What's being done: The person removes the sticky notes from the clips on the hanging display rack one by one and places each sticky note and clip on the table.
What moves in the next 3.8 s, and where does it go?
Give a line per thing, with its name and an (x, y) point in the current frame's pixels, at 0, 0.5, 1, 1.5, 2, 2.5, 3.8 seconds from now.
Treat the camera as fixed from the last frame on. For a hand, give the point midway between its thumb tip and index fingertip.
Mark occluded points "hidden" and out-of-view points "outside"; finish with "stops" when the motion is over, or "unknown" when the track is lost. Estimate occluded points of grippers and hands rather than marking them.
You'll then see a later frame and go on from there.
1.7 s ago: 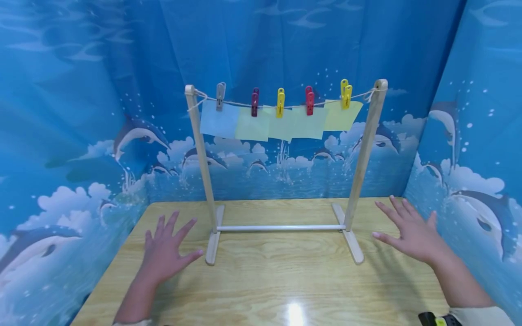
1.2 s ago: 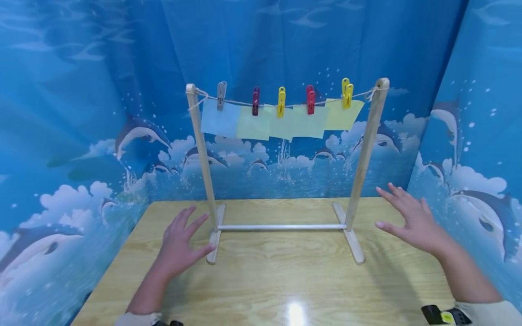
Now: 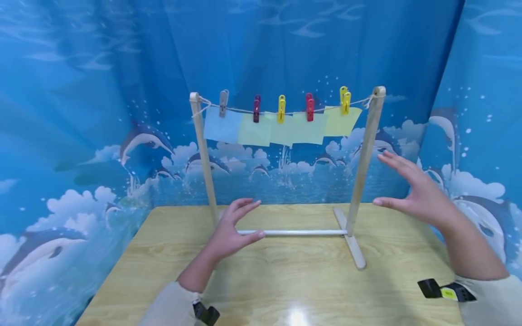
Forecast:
left hand: (262, 217) (281, 208) (292, 201) (302, 195) (308, 188) (321, 177) (332, 148)
right hand: (376, 178) (372, 162) (368, 153) (370, 136) (369, 119) (361, 98) (341, 93)

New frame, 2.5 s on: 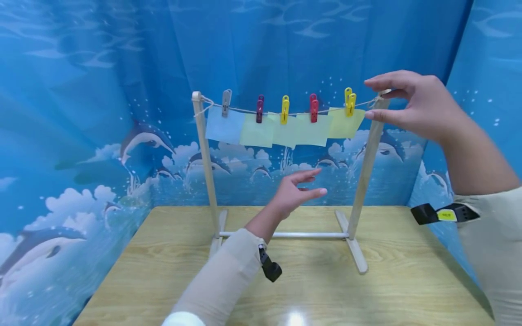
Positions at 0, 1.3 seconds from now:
left hand: (324, 179) (335, 150)
right hand: (366, 99) (346, 94)

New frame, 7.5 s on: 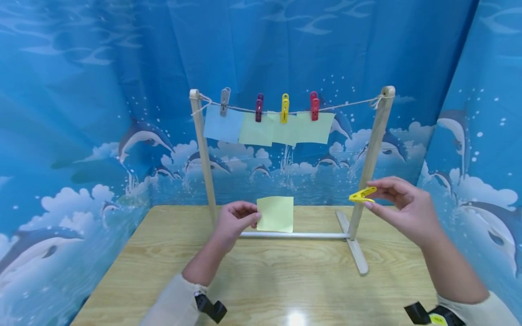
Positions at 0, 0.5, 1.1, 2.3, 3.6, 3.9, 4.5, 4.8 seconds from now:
yellow sticky note: (275, 214) (264, 218) (246, 222) (212, 227) (189, 233) stops
yellow clothespin: (362, 195) (369, 205) (378, 212) (386, 218) (393, 229) (394, 231) (391, 238) (390, 238)
left hand: (259, 213) (248, 216) (232, 222) (199, 232) (176, 239) (174, 241) stops
right hand: (367, 195) (376, 206) (384, 213) (389, 220) (397, 233) (395, 236) (392, 243) (391, 242)

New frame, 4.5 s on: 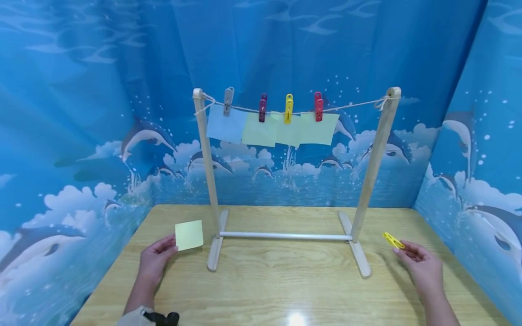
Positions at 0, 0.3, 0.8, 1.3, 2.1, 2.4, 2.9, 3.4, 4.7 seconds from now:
left hand: (177, 242) (177, 243) (180, 242) (181, 244) (182, 244) (181, 244) (178, 241) (187, 239) (229, 218)
right hand: (395, 246) (394, 245) (395, 246) (395, 248) (390, 249) (391, 249) (394, 247) (398, 245) (375, 219)

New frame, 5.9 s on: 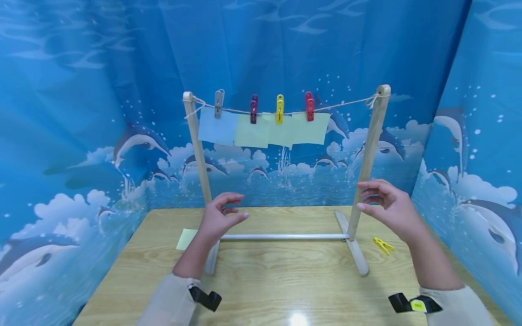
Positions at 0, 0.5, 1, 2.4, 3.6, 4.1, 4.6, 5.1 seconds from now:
light green sticky note: (310, 128) (310, 128) (310, 128) (310, 128) (309, 133) (314, 139) (322, 154) (319, 161)
red clothespin: (310, 106) (310, 106) (310, 106) (310, 106) (311, 109) (315, 106) (321, 100) (327, 107)
left hand: (245, 205) (255, 197) (268, 188) (300, 153) (306, 143) (310, 151) (314, 166) (307, 171)
right hand: (357, 194) (352, 182) (345, 162) (319, 97) (309, 104) (317, 97) (325, 90) (331, 102)

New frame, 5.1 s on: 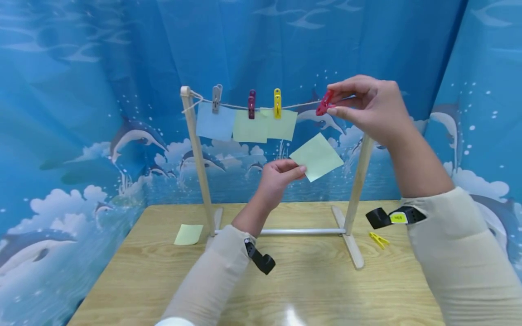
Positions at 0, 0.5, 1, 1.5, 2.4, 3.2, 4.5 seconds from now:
light green sticky note: (316, 158) (305, 165) (297, 172) (282, 180) (248, 198) (230, 207) (201, 230)
red clothespin: (325, 103) (335, 119) (338, 144) (347, 161) (361, 183) (368, 198) (385, 220)
left hand: (305, 167) (292, 169) (282, 173) (266, 180) (233, 197) (215, 207) (187, 230)
right hand: (329, 99) (341, 114) (342, 140) (353, 159) (367, 184) (374, 199) (391, 223)

